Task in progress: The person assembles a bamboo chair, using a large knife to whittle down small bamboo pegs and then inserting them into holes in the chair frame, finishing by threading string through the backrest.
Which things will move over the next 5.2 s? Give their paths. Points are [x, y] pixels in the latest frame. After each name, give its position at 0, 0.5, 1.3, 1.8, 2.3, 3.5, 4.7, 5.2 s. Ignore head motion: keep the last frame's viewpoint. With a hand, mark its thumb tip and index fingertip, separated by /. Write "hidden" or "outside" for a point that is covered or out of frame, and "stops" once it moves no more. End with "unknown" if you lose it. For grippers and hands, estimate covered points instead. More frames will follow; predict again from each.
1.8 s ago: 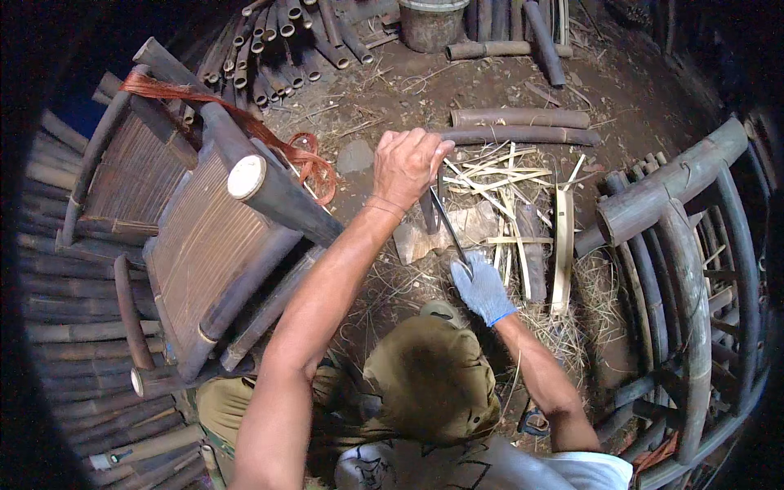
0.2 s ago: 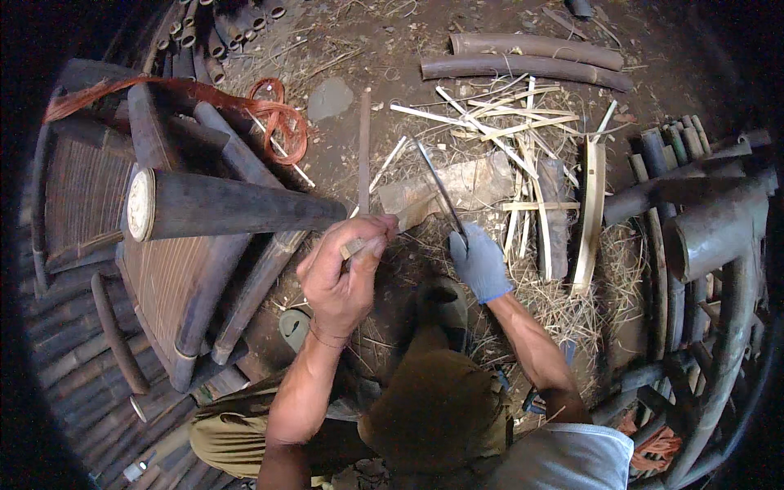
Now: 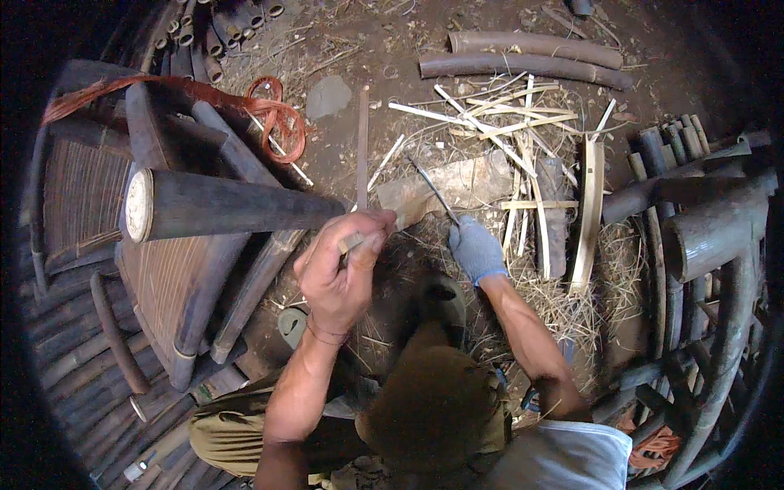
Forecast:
large knife with wooden handle: [436, 194] [501, 198] [130, 19] [199, 406] hidden [211, 400] [230, 405] [207, 249]
thin bamboo strip: [365, 235] [403, 184] [208, 386] [122, 355] [231, 371] [182, 374] [189, 371] [288, 394]
left hand: [374, 231]/[372, 222] [417, 202]/[418, 191] [259, 441]/[266, 400] [222, 433]/[219, 412] [288, 453]/[280, 427] [246, 449]/[244, 407] [265, 453]/[271, 419] [317, 473]/[314, 445]
right hand: [452, 234]/[457, 227] [494, 222]/[503, 207] [171, 174]/[217, 47] [245, 438]/[267, 419] [158, 141]/[309, 87] [276, 447]/[307, 416] [286, 445]/[304, 414] [273, 335]/[332, 290]

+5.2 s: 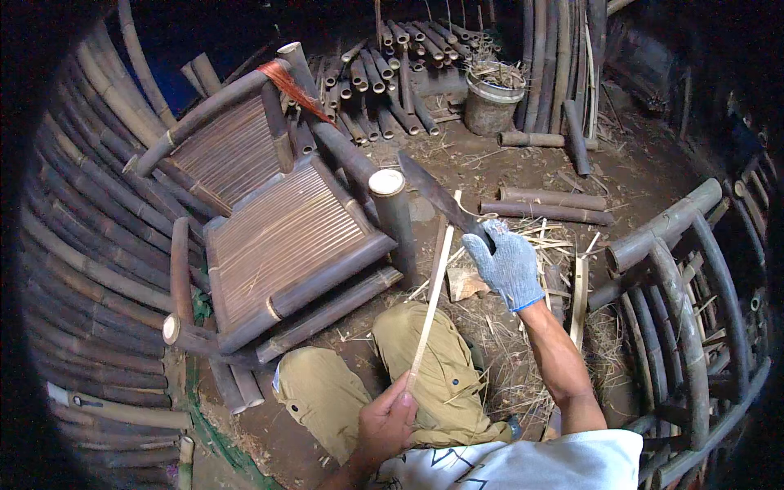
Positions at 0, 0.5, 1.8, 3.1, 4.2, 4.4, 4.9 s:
large knife with wooden handle: [448, 205] [511, 179] [439, 234] [384, 309] [396, 300] [488, 161] [397, 274]
thin bamboo strip: [435, 294] [422, 300] [360, 314] [404, 278] [414, 267] [410, 289] [406, 305]
left hand: [407, 393]/[410, 370] [393, 394]/[397, 372] [391, 293]/[379, 283] [383, 370]/[383, 351] [396, 368]/[394, 344] [391, 374]/[397, 351] [394, 356]/[407, 332]
right hand: [462, 241]/[481, 240] [493, 211]/[503, 217] [411, 273]/[415, 293] [432, 294]/[452, 277] [439, 289]/[455, 273] [487, 215]/[493, 220] [434, 285]/[455, 271]

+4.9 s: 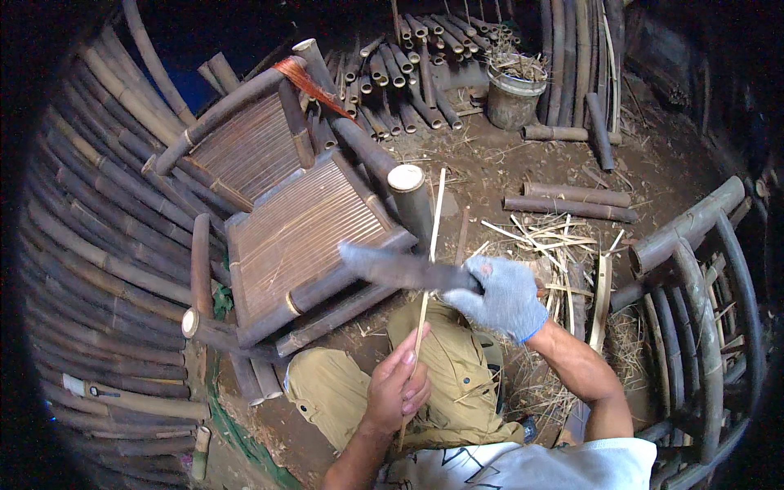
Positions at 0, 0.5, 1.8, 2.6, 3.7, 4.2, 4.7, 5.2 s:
large knife with wooden handle: [416, 272] [397, 322] [501, 227] [409, 297] [441, 244] [418, 308] [494, 225] [420, 305]
thin bamboo strip: [425, 304] [421, 278] [406, 387] [413, 273] [432, 314] [402, 294] [439, 312] [422, 278]
left hand: [410, 356]/[425, 331] [399, 335]/[417, 332] [434, 332]/[422, 317] [401, 320]/[412, 290] [411, 362]/[426, 337] [386, 345]/[406, 318] [407, 386]/[426, 364] [412, 327]/[427, 311]
right hand: [454, 283]/[476, 269] [437, 334]/[465, 312] [459, 269]/[455, 285] [439, 322]/[458, 295] [458, 293]/[480, 280] [456, 327]/[477, 311] [503, 239]/[510, 237] [445, 332]/[468, 314]

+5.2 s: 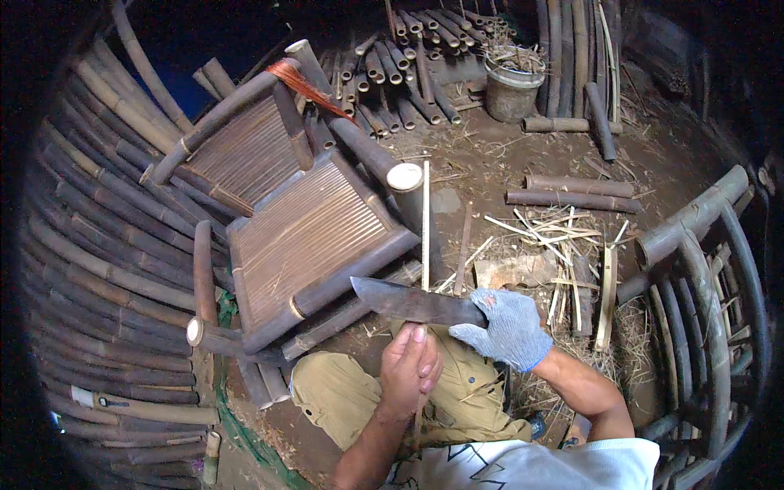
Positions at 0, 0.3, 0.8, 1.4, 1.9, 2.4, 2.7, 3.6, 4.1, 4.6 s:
large knife with wooden handle: [424, 306] [438, 271] [422, 319] [455, 248] [497, 184] [438, 286] [545, 169] [514, 161] [510, 186] [503, 187]
thin bamboo strip: [425, 279] [434, 308] [426, 290] [443, 316] [440, 310] [434, 317] [456, 308] [213, 160] [218, 135] [227, 157]
left hand: [416, 329]/[432, 312] [426, 354]/[435, 329] [425, 348]/[422, 322] [431, 382]/[428, 354] [423, 377]/[423, 352] [415, 361]/[431, 332] [410, 391]/[430, 370] [207, 169]/[203, 179] [215, 137]/[208, 143] [218, 174]/[219, 184]
right hand: [450, 333]/[473, 314] [467, 293]/[489, 285] [456, 334]/[479, 318] [476, 281]/[496, 270] [499, 240]/[516, 242] [465, 318]/[484, 308] [536, 219]/[537, 234] [498, 217]/[479, 213] [503, 222]/[491, 226] [494, 217]/[484, 220]

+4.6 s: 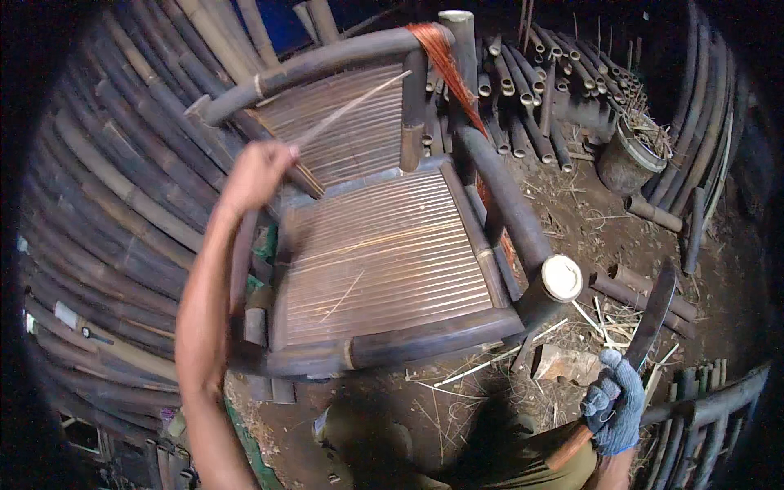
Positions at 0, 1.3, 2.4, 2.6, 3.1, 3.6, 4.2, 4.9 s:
large knife with wooden handle: [644, 333] [602, 352] [611, 337] [634, 308] [527, 391] [586, 341] [531, 386] [638, 290]
thin bamboo strip: [325, 125] [607, 370] [588, 382] [573, 400] [548, 366] [552, 390] [555, 362] [548, 394]
left hand: [305, 146]/[300, 158] [579, 421]/[592, 377] [564, 425]/[577, 391] [540, 455]/[550, 423] [527, 412]/[538, 374] [521, 452]/[527, 416] [531, 425]/[531, 392] [501, 458]/[513, 430]
right hand: [621, 359]/[609, 355] [609, 396]/[623, 378] [616, 384]/[624, 374] [634, 359]/[637, 359] [552, 424]/[577, 406] [595, 387]/[606, 375] [556, 413]/[579, 397] [624, 345]/[628, 343]

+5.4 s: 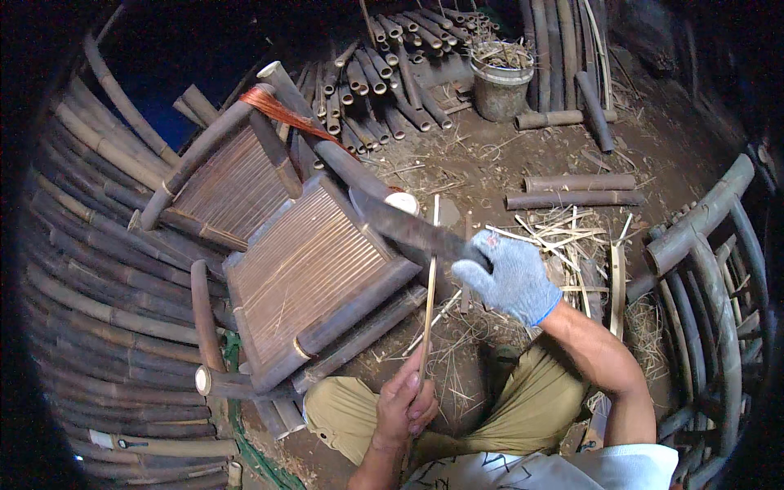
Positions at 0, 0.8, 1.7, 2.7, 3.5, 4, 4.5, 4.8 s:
large knife with wooden handle: [425, 235] [474, 208] [472, 185] [398, 305] [398, 285] [491, 158] [394, 298] [448, 200]
thin bamboo strip: [430, 300] [448, 323] [451, 259] [404, 256] [407, 258] [428, 288] [403, 253] [446, 274]
left hand: [411, 372]/[424, 342] [439, 292]/[433, 270] [443, 336]/[445, 310] [399, 320]/[414, 344] [406, 334]/[414, 306] [423, 385]/[419, 358] [408, 326]/[417, 312] [432, 382]/[430, 353]
right hand: [453, 269]/[477, 260] [456, 242]/[458, 261] [485, 228]/[479, 247] [435, 324]/[459, 298] [431, 300]/[455, 280] [504, 211]/[508, 218] [431, 313]/[457, 292] [470, 239]/[490, 240]

